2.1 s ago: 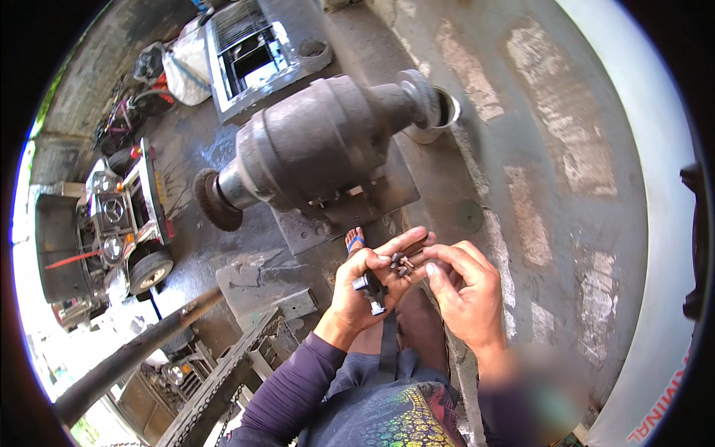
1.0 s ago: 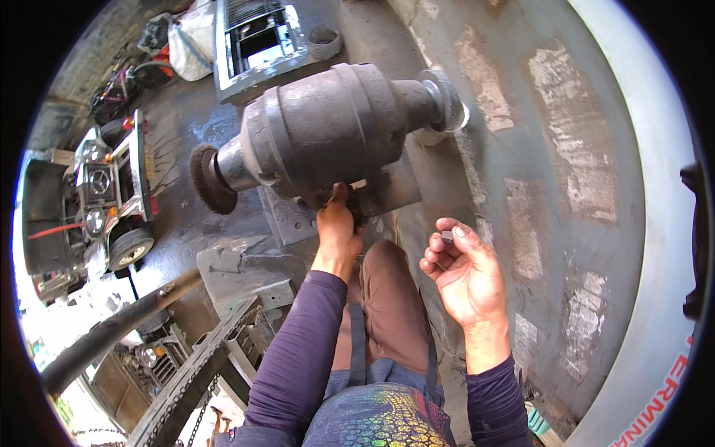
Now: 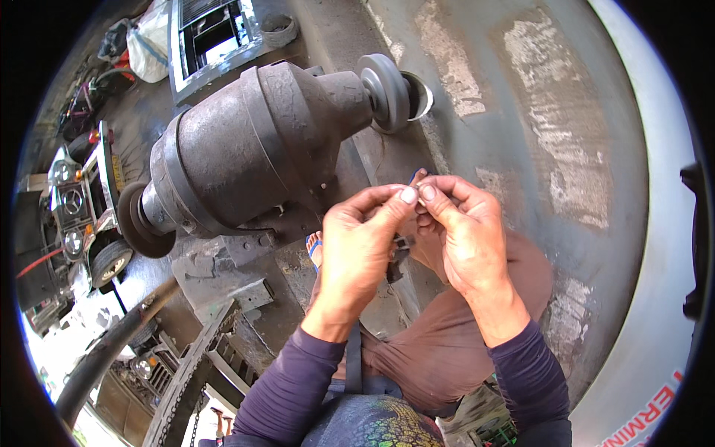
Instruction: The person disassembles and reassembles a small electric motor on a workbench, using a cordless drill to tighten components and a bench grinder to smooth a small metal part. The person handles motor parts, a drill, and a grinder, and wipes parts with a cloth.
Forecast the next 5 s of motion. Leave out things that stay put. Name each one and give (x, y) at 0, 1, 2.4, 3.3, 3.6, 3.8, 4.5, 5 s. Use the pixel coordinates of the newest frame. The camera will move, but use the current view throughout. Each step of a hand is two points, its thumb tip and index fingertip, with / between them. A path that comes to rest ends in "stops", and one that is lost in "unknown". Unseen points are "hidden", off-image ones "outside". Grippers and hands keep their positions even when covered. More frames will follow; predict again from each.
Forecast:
black plastic brush holder: (397, 258) (395, 208) (401, 200) (402, 197) (403, 196) (403, 197) (401, 199) (397, 200)
small carbon brush with copper lead: (418, 193) (397, 153) (398, 142) (396, 140) (397, 140) (397, 140) (390, 142) (387, 143)
left hand: (410, 192)/(409, 192) (388, 154)/(389, 156) (391, 146)/(391, 150) (390, 143)/(393, 147) (388, 142)/(393, 147) (390, 142)/(394, 146) (386, 145)/(390, 151) (381, 146)/(388, 151)
right hand: (425, 185)/(416, 187) (408, 153)/(395, 151) (412, 144)/(397, 141) (411, 139)/(397, 140) (411, 139)/(397, 139) (411, 139)/(397, 139) (405, 141)/(392, 141) (401, 142)/(389, 142)

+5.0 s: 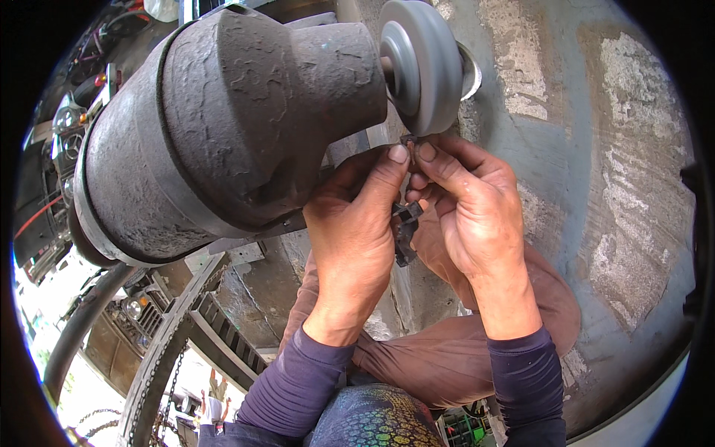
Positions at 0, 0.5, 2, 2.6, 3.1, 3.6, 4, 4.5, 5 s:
black plastic brush holder: (404, 231) (405, 230) (411, 227) (403, 230) (410, 227) (415, 225) (411, 226) (401, 231) (390, 249)
small carbon brush with copper lead: (409, 142) (409, 141) (417, 140) (408, 140) (416, 140) (422, 141) (418, 141) (406, 141) (396, 168)
left hand: (397, 149)/(407, 152) (401, 149)/(408, 149) (405, 145)/(414, 149) (397, 150)/(403, 152) (404, 144)/(414, 149) (410, 144)/(418, 148) (406, 145)/(416, 149) (398, 149)/(407, 150) (394, 182)/(393, 171)
right hand: (429, 147)/(412, 140) (429, 148)/(412, 137) (436, 149)/(419, 136) (427, 149)/(412, 138) (435, 144)/(417, 138) (443, 141)/(424, 135) (437, 141)/(419, 135) (426, 149)/(411, 139) (410, 169)/(404, 160)

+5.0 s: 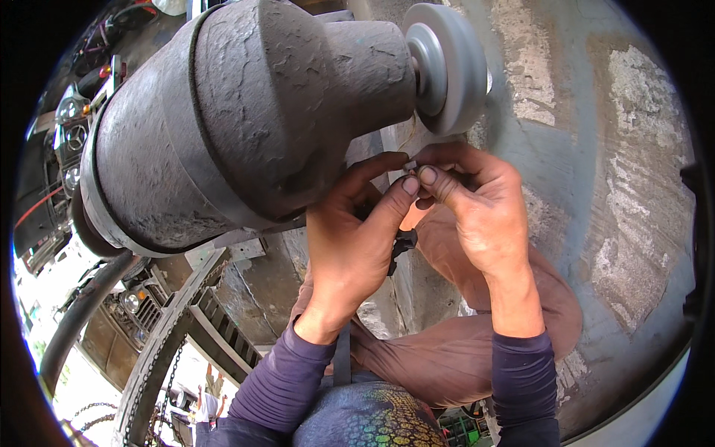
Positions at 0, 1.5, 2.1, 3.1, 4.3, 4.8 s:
black plastic brush holder: (402, 246) (406, 254) (419, 229) (424, 225) (421, 224) (413, 228)
small carbon brush with copper lead: (410, 167) (430, 174) (435, 144) (439, 142) (438, 141) (427, 141)
left hand: (409, 180)/(407, 170) (421, 183)/(421, 175) (424, 155)/(427, 150) (428, 152)/(434, 147) (429, 148)/(433, 142) (418, 150)/(426, 142)
right hand: (424, 168)/(418, 159) (443, 184)/(429, 179) (450, 148)/(441, 149) (458, 145)/(447, 142) (454, 147)/(442, 140) (441, 146)/(432, 144)

